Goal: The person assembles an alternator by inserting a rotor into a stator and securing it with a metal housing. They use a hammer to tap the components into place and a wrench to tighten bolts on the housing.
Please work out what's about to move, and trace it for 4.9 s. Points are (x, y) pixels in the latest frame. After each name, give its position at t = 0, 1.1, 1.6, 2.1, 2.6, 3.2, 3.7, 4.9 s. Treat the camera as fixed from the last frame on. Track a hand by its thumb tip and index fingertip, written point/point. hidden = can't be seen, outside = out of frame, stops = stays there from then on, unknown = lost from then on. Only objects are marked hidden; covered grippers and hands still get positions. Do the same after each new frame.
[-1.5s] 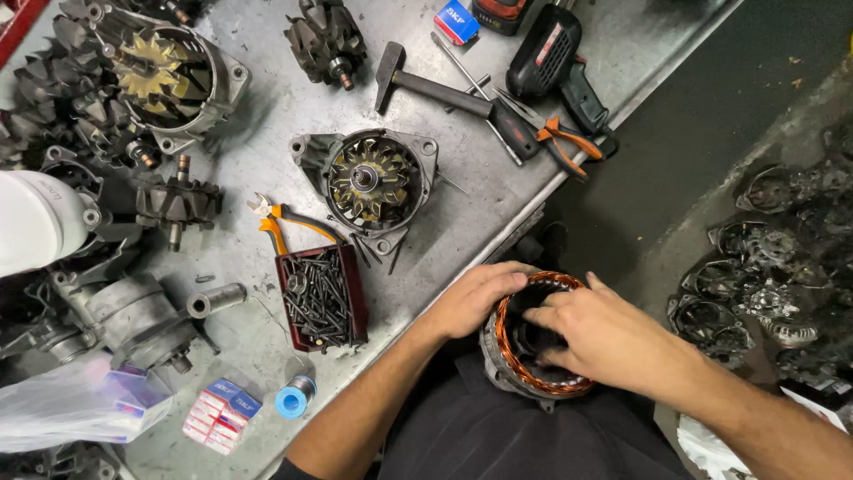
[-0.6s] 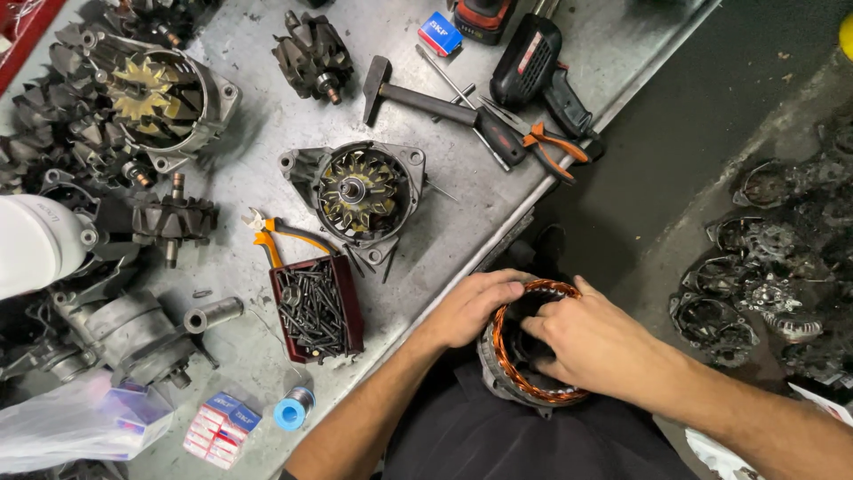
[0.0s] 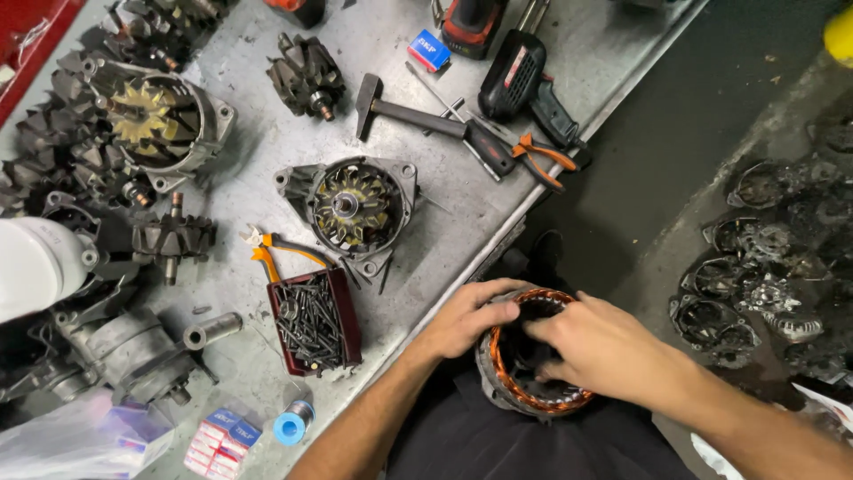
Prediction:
alternator housing with copper-wound stator: (536, 353) (545, 353) (536, 352) (532, 362) (523, 246) (522, 331) (527, 334) (532, 331)
left hand: (512, 311)/(533, 293) (519, 306)/(510, 311) (521, 373)/(497, 327) (509, 377)/(489, 319) (468, 235)/(449, 238) (496, 301)/(494, 274) (499, 289)/(499, 282) (520, 325)/(507, 299)
right hand: (550, 376)/(545, 346) (558, 328)/(546, 301) (540, 360)/(540, 307) (539, 372)/(534, 320) (571, 254)/(564, 177) (540, 310)/(518, 257) (550, 315)/(523, 291) (530, 325)/(537, 301)

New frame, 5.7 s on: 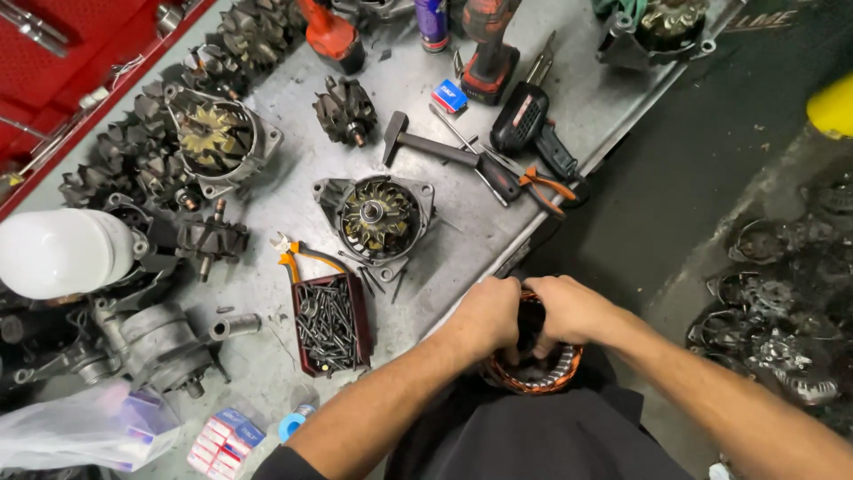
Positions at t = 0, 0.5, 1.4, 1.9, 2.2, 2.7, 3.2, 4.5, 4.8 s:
alternator housing with copper-wound stator: (530, 343) (530, 351) (530, 349) (532, 349) (524, 343) (522, 341) (490, 341) (530, 362) (538, 361)
dark hammer: (432, 147) (432, 147) (432, 147) (432, 147) (432, 147) (432, 147) (420, 148) (615, 294) (559, 353)
left hand: (516, 327)/(508, 313) (508, 318)/(506, 303) (510, 333)/(510, 317) (514, 334)/(512, 310) (505, 312)/(501, 313) (518, 325)/(501, 299) (453, 328)/(486, 307) (493, 286)/(522, 314) (501, 279)/(531, 312)
right hand: (538, 359)/(529, 307) (540, 348)/(531, 318) (533, 368)/(528, 318) (522, 362)/(530, 317) (522, 346)/(518, 313) (524, 320)/(527, 304) (482, 188)/(498, 177) (764, 182)/(736, 175) (655, 275)/(632, 313)

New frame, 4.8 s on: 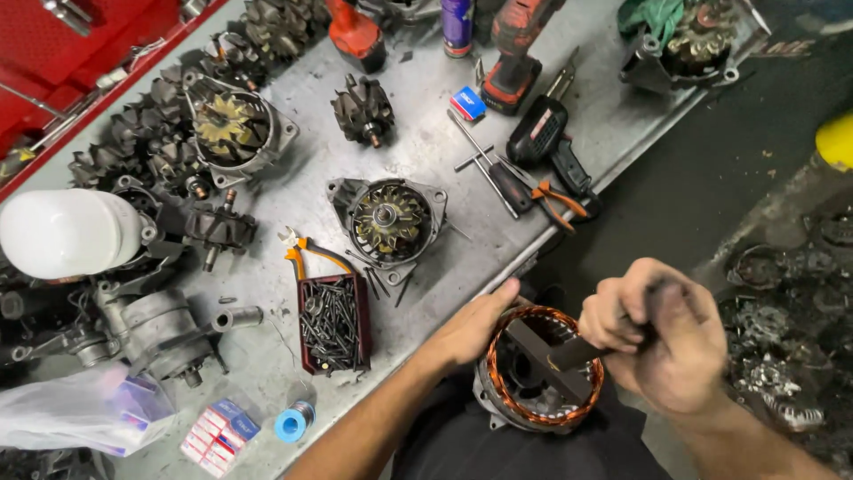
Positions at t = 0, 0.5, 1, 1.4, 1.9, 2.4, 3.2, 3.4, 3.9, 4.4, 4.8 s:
alternator housing with copper-wound stator: (540, 368) (521, 371) (472, 387) (455, 384) (455, 386) (489, 381) (537, 384) (532, 384) (534, 382) (540, 385) (524, 377)
dark hammer: (576, 352) (594, 266) (436, 148) (437, 141) stops
black-handled screwdriver: (496, 172) (496, 172) (496, 172) (496, 172) (481, 172) (617, 210) (581, 370) (572, 384) (584, 371) (602, 362) (607, 229)
left hand: (510, 284)/(535, 319) (486, 291)/(516, 322) (431, 333)/(454, 350) (412, 341)/(424, 335) (416, 343)/(436, 344) (460, 327)/(473, 341) (523, 309)/(528, 340) (518, 316)/(528, 327) (519, 315)/(528, 328) (522, 317)/(534, 329) (509, 324)/(520, 329)
right hand: (673, 286)/(645, 322) (737, 201)/(715, 232) (425, 123)/(419, 103) (451, 144)/(451, 113) (467, 151)/(478, 137) (661, 202)/(628, 206) (689, 361)/(626, 380) (634, 393)/(619, 410) (700, 376)/(636, 391) (686, 345)/(624, 371) (703, 169)/(674, 226)

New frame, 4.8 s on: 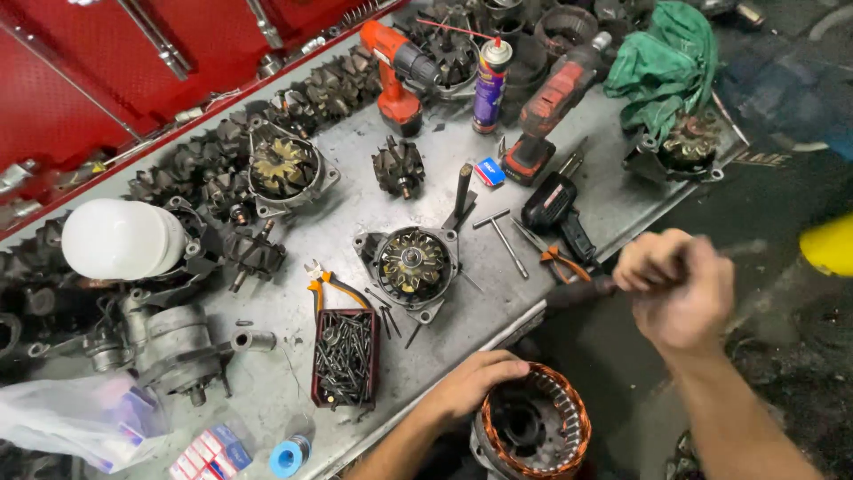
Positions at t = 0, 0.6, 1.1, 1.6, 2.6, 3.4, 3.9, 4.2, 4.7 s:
alternator housing with copper-wound stator: (530, 423) (497, 402) (490, 396) (500, 396) (402, 442) (441, 416) (510, 406) (518, 409) (525, 408)
black-handled screwdriver: (613, 283) (520, 195) (490, 210) stops
steel cylindrical sleeve: (253, 341) (253, 341) (253, 341) (253, 341) (224, 351) (409, 306) (508, 395) (518, 397) (552, 381)
left hand: (519, 368)/(527, 376) (475, 364)/(485, 373) (468, 360)/(479, 367) (479, 360)/(490, 368) (363, 431)/(384, 425) (388, 364)/(420, 378) (473, 326)/(506, 357) (493, 330)/(514, 360) (491, 326)/(516, 355)
right hand: (694, 235)/(671, 281) (528, 230)/(527, 215) (525, 279)/(497, 237) (541, 294)/(538, 263) (255, 342)/(240, 338) (436, 311)/(421, 288) (525, 420)/(516, 397) (539, 425)/(532, 404) (587, 411)/(576, 380)

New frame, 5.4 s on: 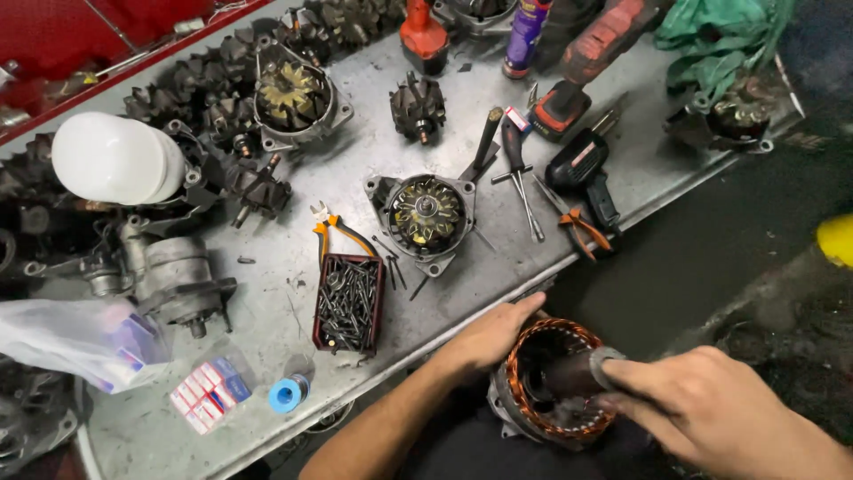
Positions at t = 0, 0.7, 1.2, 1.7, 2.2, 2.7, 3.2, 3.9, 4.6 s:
alternator housing with copper-wound stator: (553, 383) (561, 401) (568, 392) (574, 392) (582, 390) (580, 392) (581, 394) (563, 382) (564, 382)
steel cylindrical sleeve: (586, 373) (571, 373) (607, 356) (616, 377) (576, 384) (583, 358) (601, 370) (563, 365) (582, 341)
left hand: (539, 294)/(550, 335) (553, 308)/(567, 346) (553, 304)/(565, 344) (560, 307)/(569, 344) (562, 298)/(582, 340) (566, 303)/(584, 345) (563, 308)/(582, 343) (535, 292)/(567, 330) (539, 296)/(563, 333)
right hand: (614, 406)/(609, 375) (584, 405)/(588, 389) (620, 386)/(623, 369) (648, 409)/(648, 383) (587, 417)/(589, 393) (589, 384)/(598, 367) (613, 397)/(625, 389) (572, 396)/(571, 374) (597, 368)/(607, 354)

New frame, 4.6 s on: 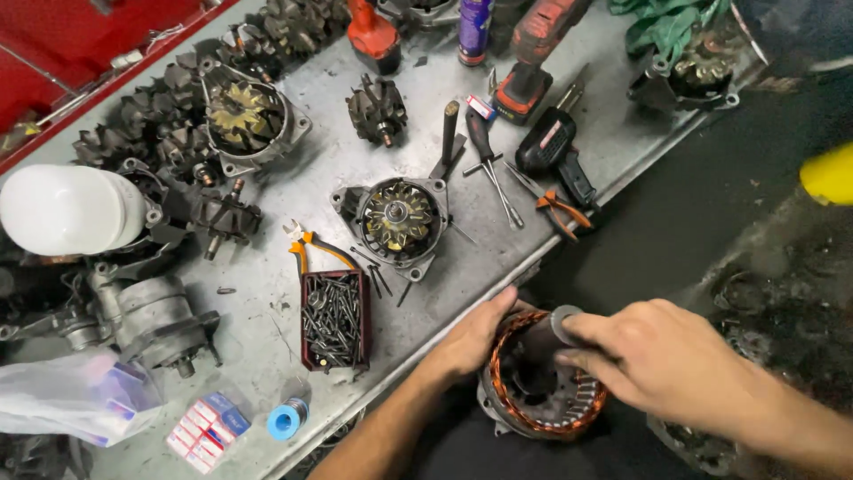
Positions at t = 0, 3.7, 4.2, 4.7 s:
alternator housing with copper-wound stator: (542, 375) (515, 307) (519, 318) (505, 348)
steel cylindrical sleeve: (554, 332) (322, 182) stops
right hand: (570, 358)/(579, 343) (564, 280)/(531, 309) (566, 274)/(528, 282) (515, 292)/(472, 310)

